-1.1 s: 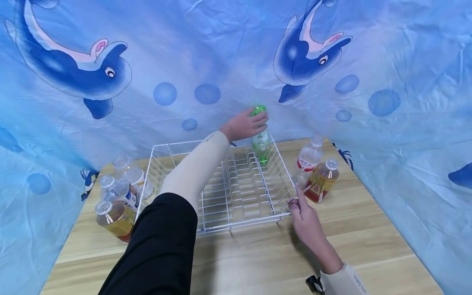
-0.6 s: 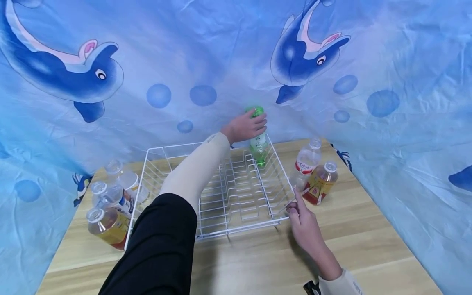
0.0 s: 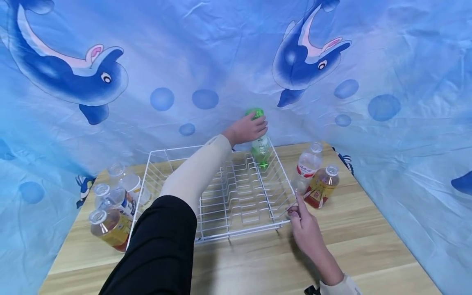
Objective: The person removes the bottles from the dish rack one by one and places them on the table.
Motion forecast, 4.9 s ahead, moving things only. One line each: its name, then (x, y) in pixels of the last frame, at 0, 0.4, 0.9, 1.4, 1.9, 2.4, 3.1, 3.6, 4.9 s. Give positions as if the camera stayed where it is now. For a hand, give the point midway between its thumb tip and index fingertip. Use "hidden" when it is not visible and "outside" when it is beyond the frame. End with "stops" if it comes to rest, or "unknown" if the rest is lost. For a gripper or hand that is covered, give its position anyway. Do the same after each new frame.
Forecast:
green tea bottle: (260, 141) (259, 143) (255, 148) (249, 151) (244, 149) (245, 154) (251, 160) (253, 163) (310, 169)
left hand: (256, 129) (253, 130) (243, 138) (233, 151) (235, 159) (243, 166) (248, 174) (249, 176) (150, 231)
right hand: (293, 202) (293, 202) (292, 200) (285, 193) (272, 181) (253, 171) (247, 178) (249, 179) (303, 185)

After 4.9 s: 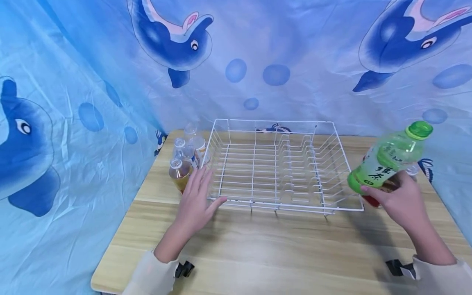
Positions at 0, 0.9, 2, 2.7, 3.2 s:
green tea bottle: (388, 159) (416, 201) stops
left hand: (215, 184) (200, 188) stops
right hand: (370, 176) (396, 212) (403, 213) (404, 210) (393, 236)

